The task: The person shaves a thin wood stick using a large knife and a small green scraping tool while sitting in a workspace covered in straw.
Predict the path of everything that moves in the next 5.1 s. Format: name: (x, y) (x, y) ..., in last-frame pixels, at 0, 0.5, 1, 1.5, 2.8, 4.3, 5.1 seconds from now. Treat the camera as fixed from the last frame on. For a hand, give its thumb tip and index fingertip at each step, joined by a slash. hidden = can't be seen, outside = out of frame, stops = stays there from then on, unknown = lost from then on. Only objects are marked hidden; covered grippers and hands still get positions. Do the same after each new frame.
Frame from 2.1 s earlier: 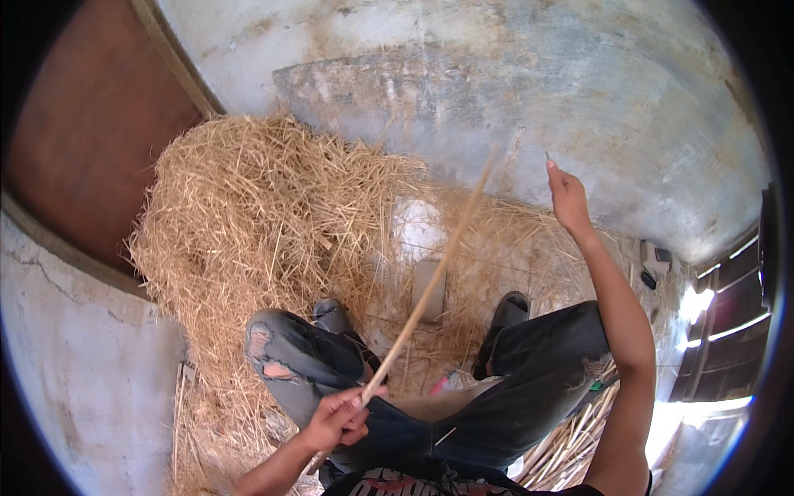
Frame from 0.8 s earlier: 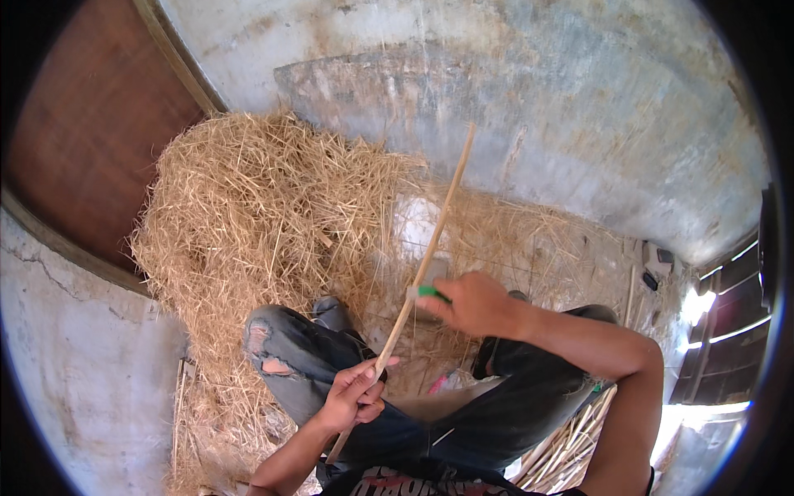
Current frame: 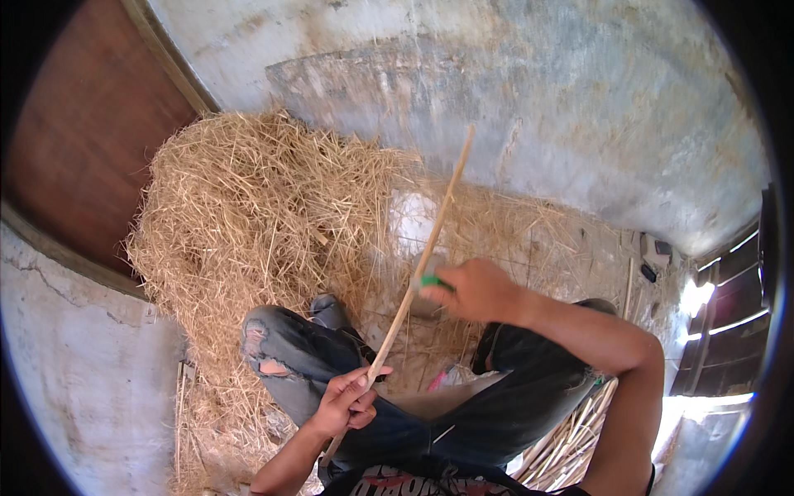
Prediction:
thin wood stick: (406, 305) (428, 316) (432, 306) (407, 312) (391, 336) (391, 338) (398, 326)
green utility knife: (434, 281) (537, 180) (519, 189) (455, 250) (437, 274) hidden (461, 233)
left hand: (361, 378)/(387, 370) (364, 401)/(390, 394) (367, 389)/(394, 382) (398, 340)/(407, 314) (386, 354)/(393, 328) (380, 371)/(387, 344) (394, 353)/(398, 322)
right hand: (433, 276)/(442, 272) (532, 148)/(523, 177) (494, 172)/(491, 191) (431, 260)/(449, 265) (427, 278)/(450, 283) (462, 214)/(484, 238) (430, 237)/(434, 250)

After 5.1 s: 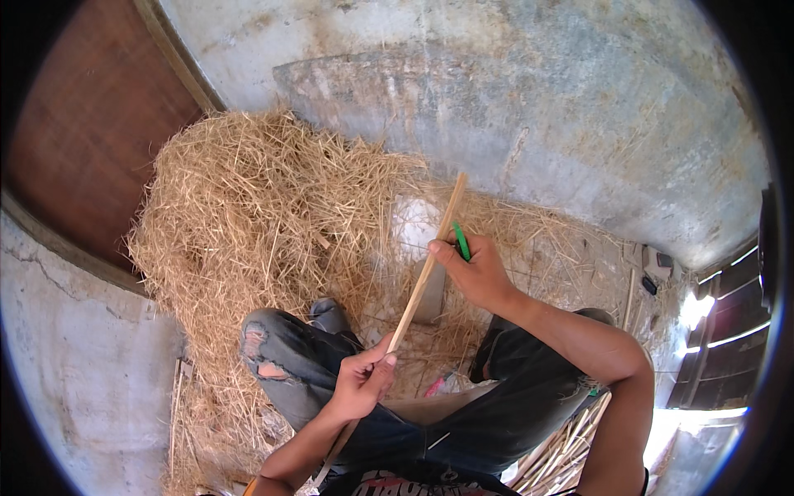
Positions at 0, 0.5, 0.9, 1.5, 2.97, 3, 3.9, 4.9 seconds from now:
thin wood stick: (398, 335) (394, 321) (400, 329) (392, 332) (405, 315) (404, 316) (420, 327) (420, 344)
green utility knife: (464, 244) (457, 235) (455, 235) (441, 269) (453, 248) (443, 261) (517, 211) (543, 175)
left hand: (393, 362)/(398, 331) (388, 351)/(392, 321) (391, 356)/(397, 326) (389, 350)/(395, 321) (400, 337)/(405, 308) (400, 336)/(405, 307) (405, 359)/(413, 329) (388, 380)/(396, 354)
right hand: (433, 248)/(436, 261) (454, 243)/(452, 257) (460, 236)/(477, 250) (443, 274)/(460, 285) (440, 269)/(456, 275) (437, 275)/(454, 280) (486, 198)/(489, 211) (524, 178)/(525, 188)

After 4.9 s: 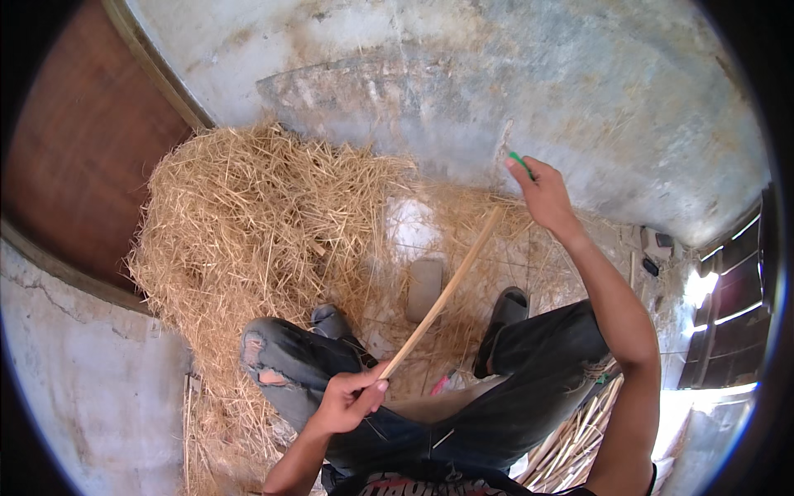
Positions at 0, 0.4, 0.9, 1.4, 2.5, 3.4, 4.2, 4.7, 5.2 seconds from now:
thin wood stick: (411, 343) (393, 336) (462, 256) (420, 244) (428, 305) (428, 228) (439, 229) (436, 241) (409, 246)
green utility knife: (522, 165) (475, 223) (535, 165) (461, 223) (525, 157) (461, 231) (467, 217) (483, 194) (425, 264)
left hand: (382, 381)/(388, 354) (390, 360)/(390, 331) (395, 354)/(406, 325) (385, 318)/(399, 306) (373, 384)/(385, 371) (396, 334)/(399, 307) (402, 329)/(407, 304) (397, 335)/(403, 306) (393, 319)/(394, 290)
right hand: (502, 170)/(506, 180) (448, 229)/(452, 238) (513, 144)/(503, 153) (439, 231)/(452, 240) (519, 156)/(525, 175) (436, 240)/(438, 241) (438, 222)/(443, 230) (457, 184)/(457, 200) (409, 275)/(424, 274)

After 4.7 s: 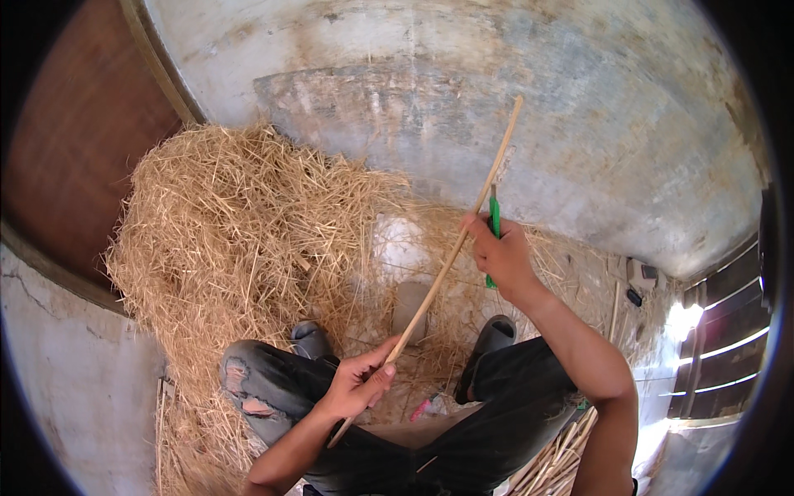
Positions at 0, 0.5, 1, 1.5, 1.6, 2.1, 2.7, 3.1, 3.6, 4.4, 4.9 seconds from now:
thin wood stick: (440, 277) (409, 278) (391, 284) (412, 328) (419, 333) (409, 347) (408, 311) (402, 307) (415, 324) (424, 344) (421, 341)
green utility knife: (494, 231) (428, 301) (401, 325) (489, 218) (511, 203) (501, 216) (485, 235) (438, 284) (560, 206) (535, 204) (573, 208)
left hand: (393, 371)/(400, 339) (390, 353)/(390, 322) (383, 346)/(389, 328) (393, 378)/(397, 350) (395, 381)/(399, 354) (372, 396)/(379, 373) (383, 371)/(384, 345) (378, 372)/(378, 347) (371, 400)/(373, 377) (384, 406)/(387, 381) (382, 401)/(388, 378)
right hand: (468, 218)/(465, 235) (412, 312)/(426, 310) (394, 336)/(411, 328) (478, 216)/(491, 233) (500, 201)/(510, 223) (588, 179)/(584, 202) (471, 242)/(478, 250) (432, 288)/(448, 293) (551, 200)/(555, 224) (525, 208)/(526, 208) (559, 192)/(557, 199)

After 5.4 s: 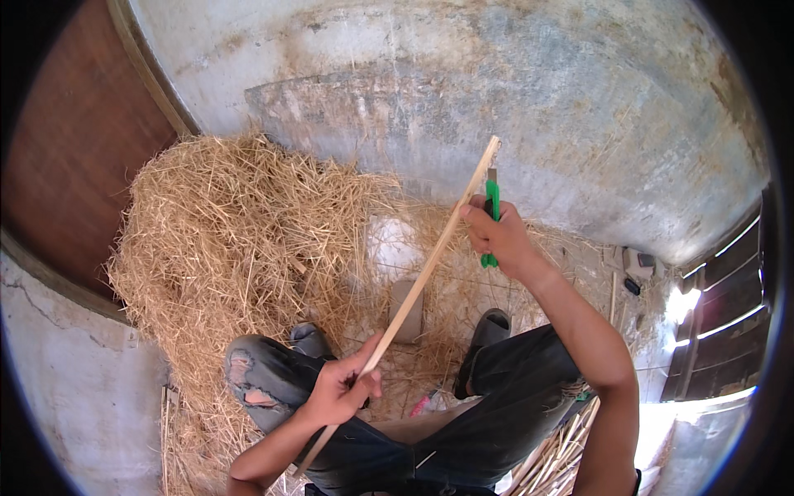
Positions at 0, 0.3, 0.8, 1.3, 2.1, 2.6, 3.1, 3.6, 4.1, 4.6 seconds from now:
thin wood stick: (402, 314) (387, 310) (381, 314) (382, 323) (385, 325) (399, 332) (407, 327) (388, 320) (383, 324) (384, 334)
green utility knife: (493, 213) (468, 245) (411, 299) (464, 206) (438, 261) (488, 190) (488, 216) (412, 315) stops
left hand: (377, 375)/(377, 334) (381, 334)/(393, 304) (378, 326)/(387, 298) (381, 341)/(386, 311) (379, 350)/(382, 319) (388, 363)/(392, 334) (385, 362)/(401, 336) (374, 345)/(389, 322) (377, 345)/(388, 318) (381, 351)/(390, 323)
right hand: (464, 209)/(462, 220) (437, 248)/(452, 255) (398, 310)/(424, 306) (445, 214)/(464, 226) (428, 270)/(442, 269) (482, 199)/(490, 216) (462, 214)/(473, 233) (398, 327)/(426, 321) (397, 320)/(424, 313) (408, 307)/(431, 301)

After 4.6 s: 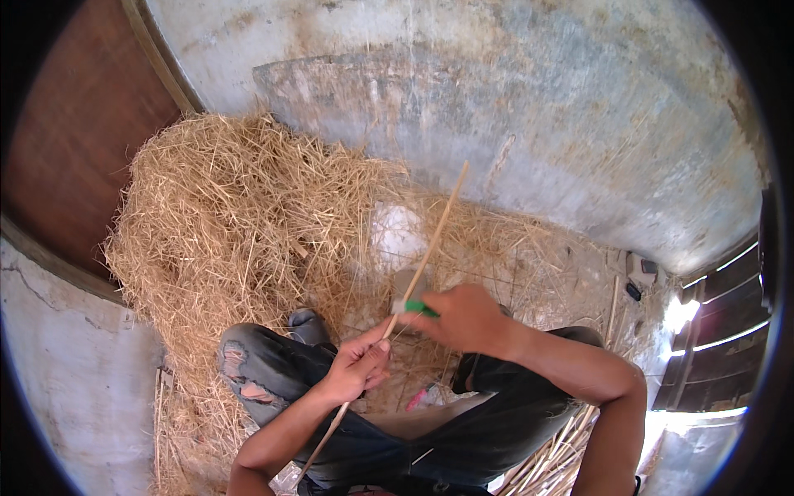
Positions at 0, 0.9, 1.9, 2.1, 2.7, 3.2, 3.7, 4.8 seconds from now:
thin wood stick: (390, 327) (411, 321) (409, 331) (412, 333) (395, 323) (388, 324) stops
green utility knife: (419, 308) (504, 187) (495, 219) (512, 191) (437, 280) (425, 269) (425, 247) (419, 270)
left hand: (386, 345)/(395, 316) (388, 358)/(405, 331) (392, 367)/(404, 337) (393, 367)/(405, 336) (383, 353)/(397, 325) (379, 347)/(394, 323) (376, 345)/(391, 322) (372, 340)/(393, 322)
right hand: (417, 302)/(439, 295) (509, 188)/(508, 212) (495, 214)/(510, 233) (504, 199)/(514, 222) (431, 275)/(452, 283) (424, 275)/(446, 285) (425, 254)/(443, 267) (416, 278)/(436, 287)

